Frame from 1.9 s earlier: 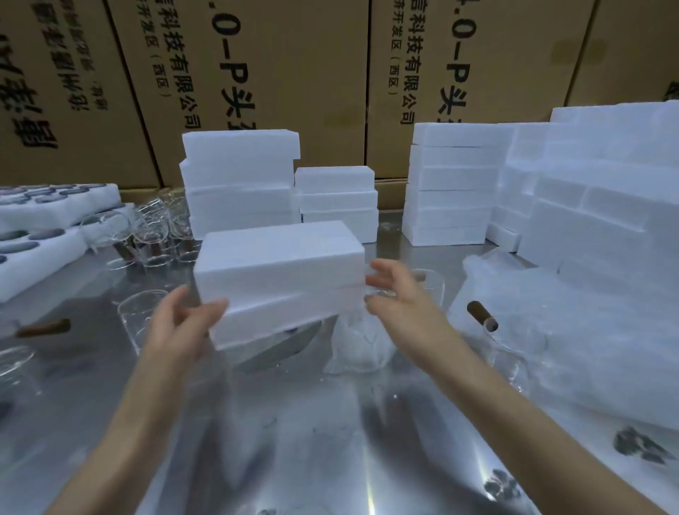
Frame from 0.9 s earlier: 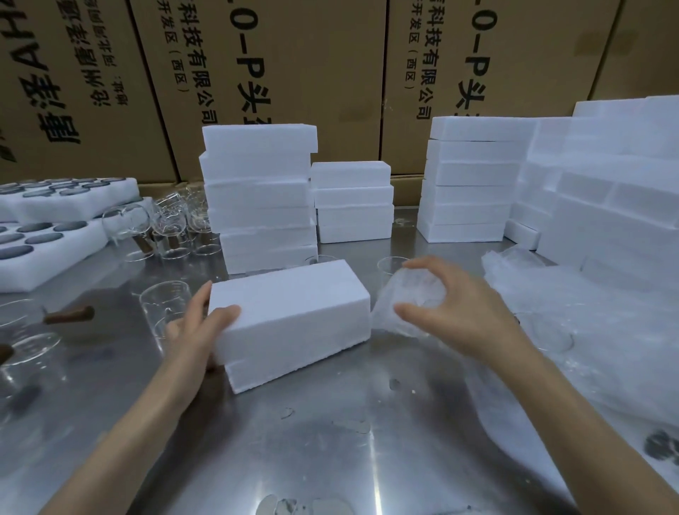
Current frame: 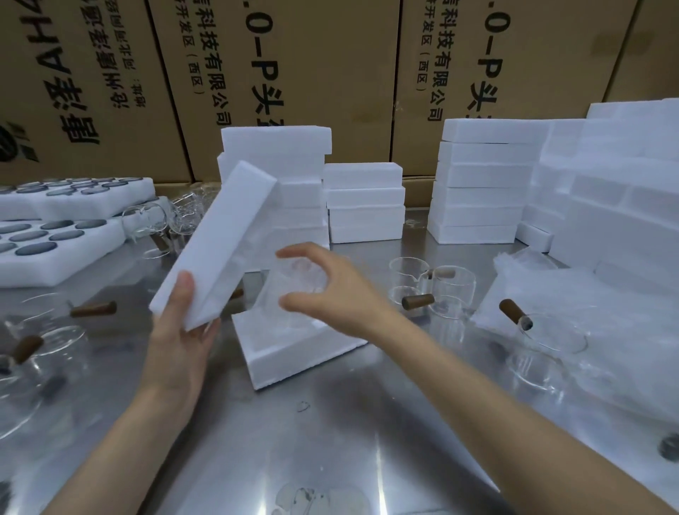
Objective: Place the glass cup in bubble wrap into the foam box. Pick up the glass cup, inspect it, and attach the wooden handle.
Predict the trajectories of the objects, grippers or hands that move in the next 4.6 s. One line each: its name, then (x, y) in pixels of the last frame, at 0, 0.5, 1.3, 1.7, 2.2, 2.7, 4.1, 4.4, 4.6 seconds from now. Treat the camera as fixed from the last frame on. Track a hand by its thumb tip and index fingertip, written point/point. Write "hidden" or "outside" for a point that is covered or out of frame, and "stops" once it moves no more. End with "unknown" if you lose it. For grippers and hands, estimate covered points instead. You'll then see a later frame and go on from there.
white foam box lid: (217, 244) (244, 251) (315, 285) (312, 303) (313, 300) (461, 146) (502, 223) (512, 231) (512, 231)
white foam box base: (299, 343) (299, 343) (299, 343) (323, 351) (320, 355) (457, 199) (498, 252) (503, 255) (503, 255)
bubble-wrapped glass cup: (294, 290) (278, 321) hidden hidden hidden hidden hidden hidden hidden
left hand: (189, 274)/(198, 254) (214, 281)/(234, 261) (295, 336)/(258, 273) (303, 337)/(267, 284) (264, 315)/(279, 303) (413, 139)/(414, 150) (474, 215)/(444, 224) (481, 303)/(455, 273) (479, 303)/(455, 275)
right hand: (281, 295)/(276, 250) (272, 337)/(248, 299) (382, 241)/(357, 257) (366, 275)/(364, 284) (365, 277)/(359, 266) (523, 136)/(513, 140) (526, 192)/(541, 187) (479, 195)/(483, 181) (462, 222)/(464, 210)

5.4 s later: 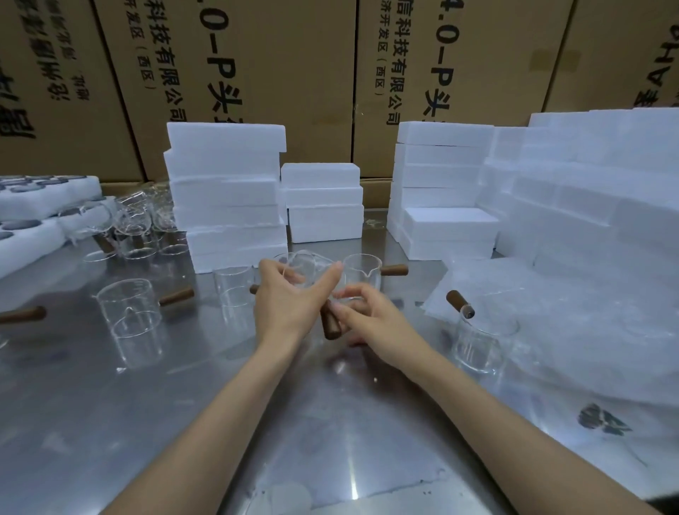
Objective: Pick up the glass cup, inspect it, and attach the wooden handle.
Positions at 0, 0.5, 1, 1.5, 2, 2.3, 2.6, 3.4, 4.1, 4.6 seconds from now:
glass cup with wooden handle: (309, 276) (348, 265) (348, 282) (349, 288) (353, 293) (356, 299) (351, 304) (339, 299) (339, 272) (344, 278)
left hand: (339, 262)/(294, 272) (377, 284)/(336, 243) (364, 310)/(343, 264) (380, 297)/(356, 270) (341, 264)/(361, 265) (350, 294)/(362, 268) (369, 322)/(366, 279) (356, 256)/(346, 285) (378, 279)/(348, 245) (335, 257)/(344, 250)
right hand: (326, 302)/(332, 297) (368, 284)/(361, 279) (377, 270)/(368, 306) (389, 264)/(386, 316) (395, 266)/(386, 320) (397, 270)/(393, 325) (393, 273)/(388, 325) (366, 274)/(363, 296) (367, 276)/(363, 303) (372, 278)/(360, 302)

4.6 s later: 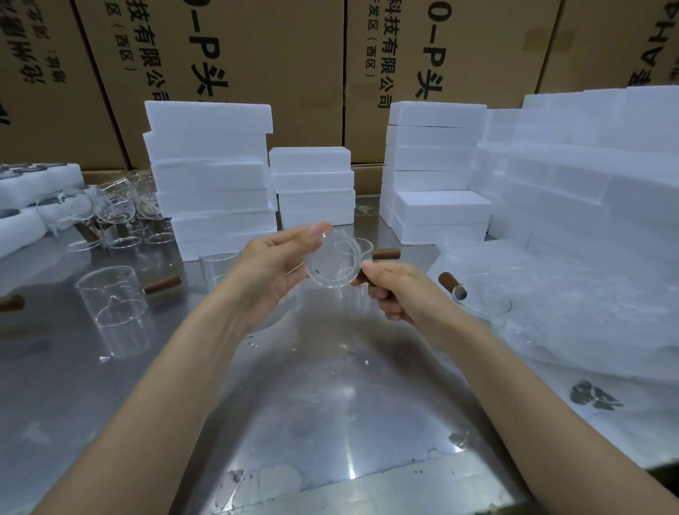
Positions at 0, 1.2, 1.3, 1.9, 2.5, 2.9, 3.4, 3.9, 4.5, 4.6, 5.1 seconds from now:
glass cup with wooden handle: (333, 259) (329, 269) (329, 272) (335, 276) (316, 261) (338, 261) (336, 245) (351, 235) (348, 253) (353, 255) (352, 242)
left hand: (323, 238)/(333, 231) (356, 267)/(334, 251) (357, 280)/(337, 260) (352, 306)/(350, 263) (342, 257)/(325, 246) (354, 292)/(321, 212) (343, 270)/(328, 210) (358, 277)/(319, 207) (354, 273)/(341, 221) (354, 274)/(343, 220) (363, 268)/(337, 222)
right hand: (362, 259)/(350, 284) (358, 262)/(357, 264) (354, 272)/(355, 280) (362, 276)/(376, 294) (359, 250)/(355, 254) (376, 248)/(363, 254) (364, 245)/(359, 247) (371, 242)/(345, 253) (351, 253)/(350, 237) (343, 264)/(354, 239) (374, 245)/(353, 253)

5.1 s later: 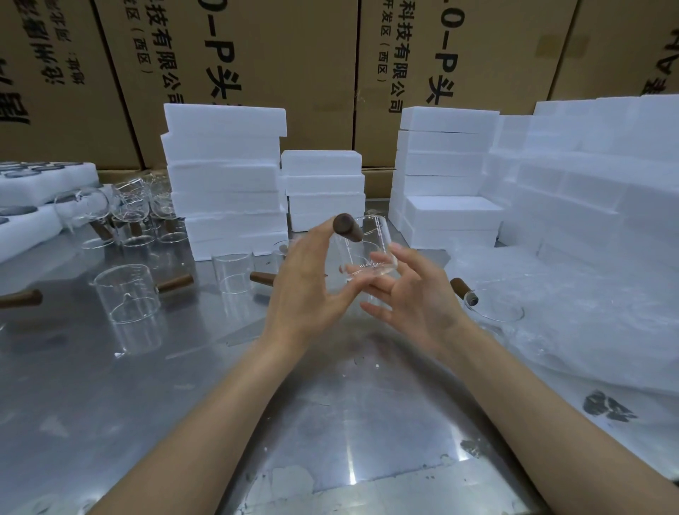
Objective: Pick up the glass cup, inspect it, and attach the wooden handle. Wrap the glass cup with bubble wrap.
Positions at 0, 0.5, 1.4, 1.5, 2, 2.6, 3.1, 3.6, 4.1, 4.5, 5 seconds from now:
glass cup with wooden handle: (365, 245) (364, 256) (357, 255) (358, 253) (360, 296) (365, 313) stops
clear bubble wrap bag: hidden hidden hidden hidden hidden hidden (514, 288) (479, 210) (340, 261) (330, 266) (325, 252)
spare bubble wrap sheet: hidden hidden hidden hidden hidden hidden (523, 287) (490, 205) (355, 252) (340, 258) (349, 251)
left hand: (375, 272)/(350, 225) (365, 276)/(356, 221) (372, 280)/(350, 210) (384, 277)/(339, 204) (379, 321)/(366, 278) (382, 332)/(371, 287) (380, 323)/(374, 287) (370, 289)/(367, 272) (362, 249)/(340, 221) (301, 230)/(309, 209) (228, 197)/(287, 212)
right hand: (387, 250)/(365, 256) (355, 267)/(364, 249) (367, 261)/(365, 252) (369, 262)/(368, 251) (409, 237)/(381, 259) (427, 234)/(411, 223) (534, 270)/(518, 263) (512, 149)/(497, 150) (349, 247)/(335, 243) (369, 259)/(368, 229) (405, 254)/(380, 235)

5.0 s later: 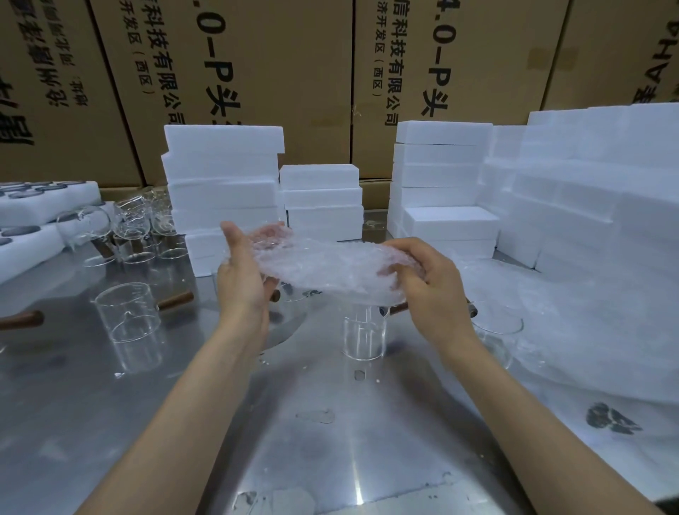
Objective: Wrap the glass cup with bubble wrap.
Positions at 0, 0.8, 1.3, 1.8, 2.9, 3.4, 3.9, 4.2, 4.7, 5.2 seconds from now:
glass cup with wooden handle: (365, 330) (365, 330) (365, 330) (328, 330) hidden hidden (362, 263) (368, 262) (376, 266) (360, 277)
clear bubble wrap bag: (324, 268) (250, 214) (285, 248) (290, 259) (336, 280) (359, 279) (378, 279) (393, 277) (403, 280) (396, 286)
left hand: (226, 216)/(285, 228) (216, 222)/(204, 199) (292, 258)/(310, 234) (287, 250)/(289, 242) (412, 284)/(419, 260) unknown
right hand: (402, 268)/(377, 250) (398, 258)/(385, 289) (390, 297)/(387, 303) (358, 292)/(355, 310) (374, 280)/(376, 283) unknown

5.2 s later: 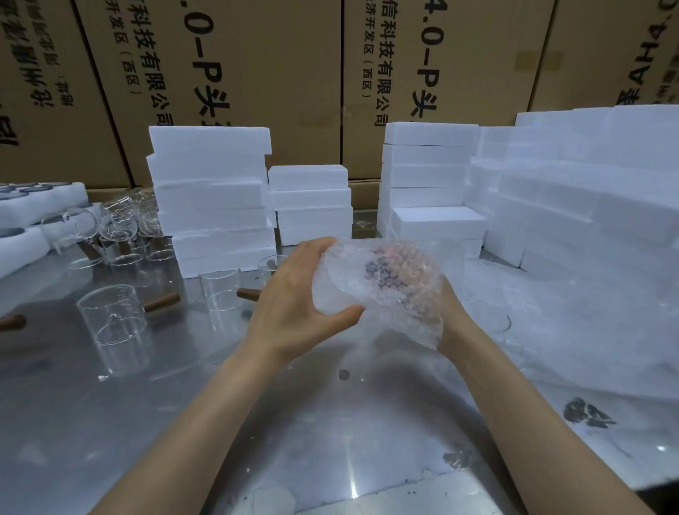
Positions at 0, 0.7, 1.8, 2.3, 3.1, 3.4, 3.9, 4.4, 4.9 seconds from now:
glass cup with wooden handle: (342, 278) (310, 271) (342, 329) (338, 330) (338, 333) (347, 332) (349, 340) (350, 333) (350, 333)
clear bubble wrap bag: (380, 287) (343, 249) (342, 297) (340, 311) (339, 328) (349, 329) (351, 338) (353, 324) (353, 324)
left hand: (363, 305)/(340, 244) (332, 267)/(313, 246) (369, 315)/(364, 291) (363, 312)/(365, 292) (366, 329)/(336, 314) (372, 343)/(336, 340) (372, 336)/(338, 342) (335, 284)/(337, 307) (312, 217)/(324, 244)
right hand: (395, 271)/(377, 264) (385, 233)/(385, 251) (364, 276)/(362, 299) (377, 292)/(356, 294) (361, 312)/(366, 334) (377, 295)/(344, 301) (371, 326)/(349, 324) (378, 273)/(384, 304) (378, 248)/(371, 267)

